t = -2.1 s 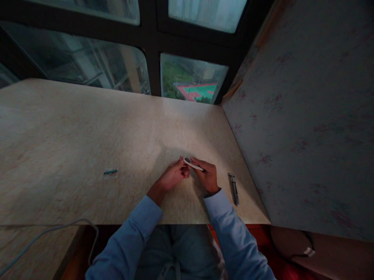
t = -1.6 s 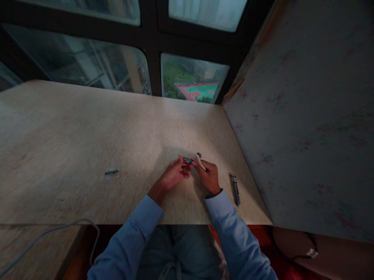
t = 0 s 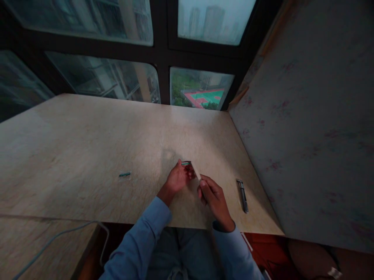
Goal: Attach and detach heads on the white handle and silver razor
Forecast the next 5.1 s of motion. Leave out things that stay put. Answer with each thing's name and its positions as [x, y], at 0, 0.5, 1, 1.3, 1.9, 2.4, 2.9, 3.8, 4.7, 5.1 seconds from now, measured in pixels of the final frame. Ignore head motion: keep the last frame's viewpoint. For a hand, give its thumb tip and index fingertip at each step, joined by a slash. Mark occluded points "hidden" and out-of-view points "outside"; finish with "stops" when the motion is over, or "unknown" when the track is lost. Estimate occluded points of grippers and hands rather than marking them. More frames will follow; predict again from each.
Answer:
white toothbrush with dark bristles: [199, 177] [191, 178] [188, 175] [198, 176] [193, 179] [195, 177] [195, 179] [196, 179] [196, 180] [208, 177]
left hand: [181, 156]/[190, 167] [179, 156]/[188, 166] [178, 156]/[187, 165] [178, 154]/[188, 165] [181, 157]/[190, 165] [182, 156]/[190, 166] [182, 156]/[189, 166] [184, 157]/[191, 167] [184, 157]/[190, 166] [187, 161]/[190, 164]
right hand: [202, 181]/[194, 178] [193, 180]/[185, 178] [188, 176]/[181, 173] [200, 176]/[194, 172] [196, 178]/[189, 182] [197, 178]/[189, 182] [198, 178]/[190, 179] [199, 177]/[192, 179] [196, 178]/[189, 179] [199, 179]/[199, 175]

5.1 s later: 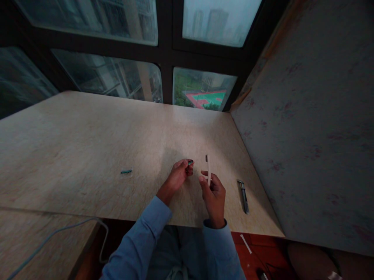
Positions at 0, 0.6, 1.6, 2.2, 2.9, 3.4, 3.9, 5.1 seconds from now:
white toothbrush with dark bristles: [209, 177] [208, 180] [220, 179] [219, 180] [215, 183] [213, 184] [216, 180] [194, 181]
green and black razor cartridge: [191, 163] [196, 171] [204, 176] [202, 179] [200, 181] [199, 182] [191, 171] [190, 166]
left hand: [189, 160]/[191, 163] [202, 176]/[197, 170] [198, 171]/[201, 179] [197, 179]/[197, 183] [200, 186]/[200, 185] [191, 178]/[202, 186] [185, 168]/[195, 171] [183, 166]/[191, 167]
right hand: [201, 178]/[200, 174] [198, 179]/[200, 174] [204, 178]/[206, 175] [202, 181]/[203, 178] [198, 185]/[199, 180] [198, 187]/[198, 180] [210, 183]/[202, 174] [197, 181]/[191, 193]

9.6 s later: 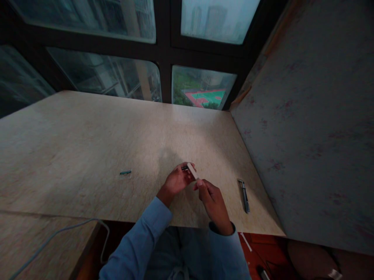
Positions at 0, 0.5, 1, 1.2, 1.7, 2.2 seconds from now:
white toothbrush with dark bristles: [198, 180] [195, 181] [197, 181] [199, 180] [205, 178] [205, 176]
right hand: [200, 182]/[194, 192] [196, 183]/[191, 194] [199, 182]/[194, 194] [201, 181]/[196, 192] [206, 179]/[201, 189] [207, 177]/[200, 184]

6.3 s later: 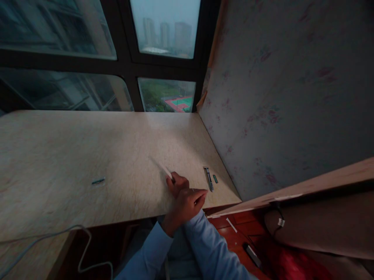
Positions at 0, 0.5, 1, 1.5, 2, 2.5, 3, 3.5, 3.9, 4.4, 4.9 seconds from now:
white toothbrush with dark bristles: [170, 175] [171, 175] [172, 173] [172, 175] [172, 174] [172, 175] [177, 177] [187, 186] [206, 182] [202, 183] [199, 177]
left hand: [204, 195]/[210, 194] [182, 206]/[187, 203] [121, 198]/[124, 195] [94, 188]/[96, 184] [101, 184]/[101, 181] [102, 184]/[103, 181] [125, 194]/[128, 191] [123, 195]/[126, 192] stops
right hand: [168, 178]/[168, 182] [169, 176]/[170, 181] [169, 175]/[171, 182] [169, 177]/[173, 183] [169, 177]/[173, 184] [170, 177]/[173, 184] [173, 181]/[174, 178] [189, 189]/[187, 184] [205, 185]/[206, 179] [203, 185]/[202, 183] [199, 182]/[201, 181]

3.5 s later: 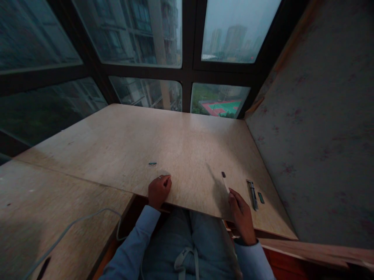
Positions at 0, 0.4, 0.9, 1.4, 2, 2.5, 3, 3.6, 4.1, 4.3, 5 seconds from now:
white toothbrush with dark bristles: [228, 191] [251, 195] [244, 194] [241, 187] stops
razor cartridge in clear plastic case: [153, 165] [153, 165] [153, 165] [153, 165] [153, 165] [153, 165] [155, 164] [172, 167] [198, 173] [198, 174] [200, 176]
left hand: [169, 179]/[170, 177] [168, 179]/[170, 177] [169, 179]/[169, 176] [169, 178]/[169, 176] [169, 178]/[169, 176] [157, 170]/[150, 161] [159, 166]/[154, 156] [178, 170]/[173, 159] [206, 177]/[200, 164] stops
right hand: [230, 195]/[226, 189] [249, 197]/[249, 192] [244, 197]/[243, 195] [239, 192]/[241, 192] [230, 195]/[230, 190] [215, 194]/[213, 193] [215, 195]/[213, 194] [215, 195]/[213, 194] [215, 194]/[212, 193] [217, 189]/[215, 186] [204, 178]/[202, 175]

